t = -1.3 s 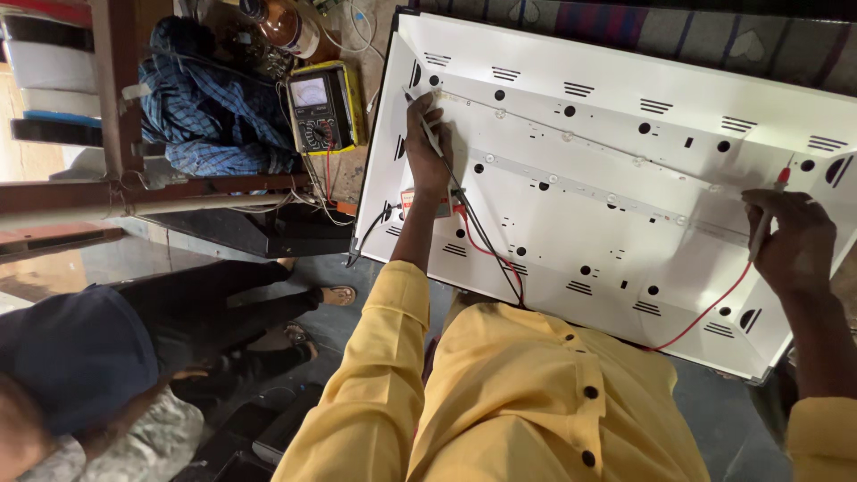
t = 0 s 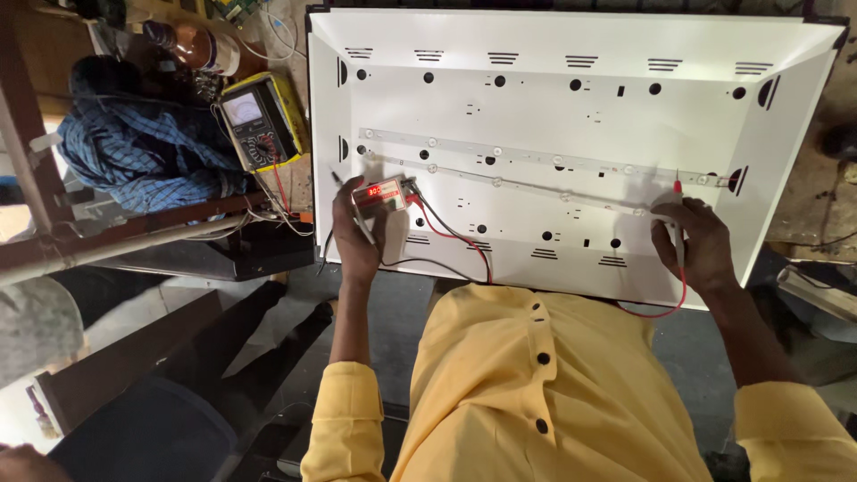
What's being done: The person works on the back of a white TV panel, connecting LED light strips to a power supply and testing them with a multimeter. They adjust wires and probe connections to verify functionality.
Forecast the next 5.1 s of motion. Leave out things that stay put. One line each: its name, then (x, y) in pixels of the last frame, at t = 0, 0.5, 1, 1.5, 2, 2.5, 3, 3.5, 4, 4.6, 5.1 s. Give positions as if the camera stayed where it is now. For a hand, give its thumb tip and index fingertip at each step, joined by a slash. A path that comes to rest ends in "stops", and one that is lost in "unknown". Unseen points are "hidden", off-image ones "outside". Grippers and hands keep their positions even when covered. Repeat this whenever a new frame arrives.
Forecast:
long white LED strip: (509, 183) (484, 197) (512, 201) (523, 212) (523, 212) (527, 194) (546, 327) (411, 366) (319, 387) (313, 283) (300, 237)
test probe with red lead: (679, 228) (637, 224) (721, 237) (523, 337) (480, 305) (423, 343) (442, 335) (454, 330) (469, 285) (497, 282) (516, 289)
test probe with black lead: (356, 214) (359, 221) (361, 233) (496, 306) (460, 329) (415, 343) hidden hidden hidden (495, 286) (512, 292)
left hand: (380, 206)/(359, 181) (379, 233)/(364, 199) (384, 242)/(366, 203) (504, 318)/(530, 288) (520, 381)/(514, 377) (416, 390)/(428, 380) (423, 345)/(423, 327) (425, 341)/(426, 323) (347, 352)/(369, 353) (328, 272)/(331, 281) (319, 226)/(319, 227)
right hand: (658, 224)/(656, 211) (624, 223)/(619, 208) (696, 212)/(700, 204) (520, 350)/(498, 329) (497, 326)/(463, 271) (555, 198)/(554, 190) (604, 343)/(600, 325) (459, 326)/(464, 338) (473, 295)/(482, 292) (510, 299)/(515, 298) (539, 312)/(539, 309)

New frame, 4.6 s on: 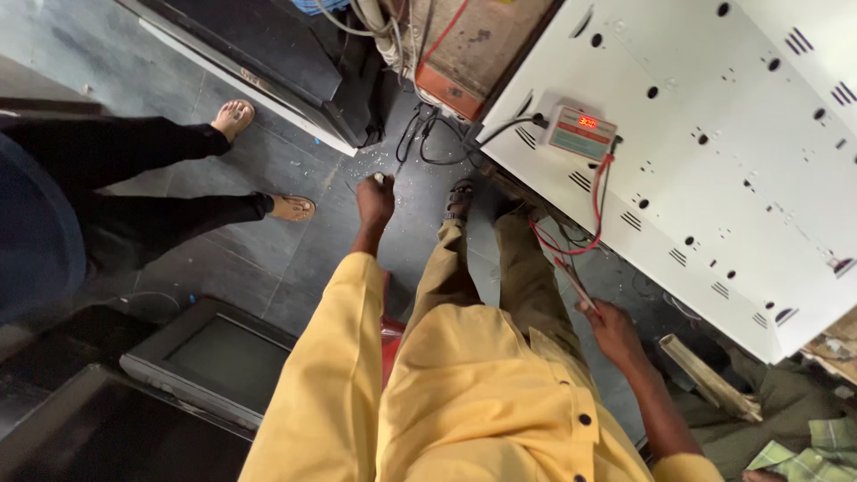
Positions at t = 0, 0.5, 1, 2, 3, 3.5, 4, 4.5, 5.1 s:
long white LED strip: (379, 178) (381, 117) hidden hidden hidden hidden hidden hidden hidden
small LED tester box with red display: (581, 133) (581, 133) (581, 133) (571, 196) outside (104, 381) outside outside (224, 55)
test probe with red lead: (574, 284) (567, 292) (570, 300) (683, 403) outside outside outside outside (168, 37)
test probe with black lead: (569, 287) (560, 289) (566, 300) (691, 406) (281, 451) outside outside outside (130, 8)
left hand: (392, 174)/(386, 185) (399, 118)/(396, 118) (387, 119)/(387, 116) (559, 227)/(566, 181) outside/(368, 456) (133, 440)/(122, 329) (187, 13)/(130, 26) (240, 9)/outside (246, 160)/(224, 142)
right hand: (586, 306)/(581, 306) (585, 327)/(581, 323) (572, 325)/(575, 324) (681, 424)/(676, 407) outside (487, 296)/(473, 283) (553, 303)/(546, 295) (566, 306)/(559, 288) (687, 358)/(670, 325)

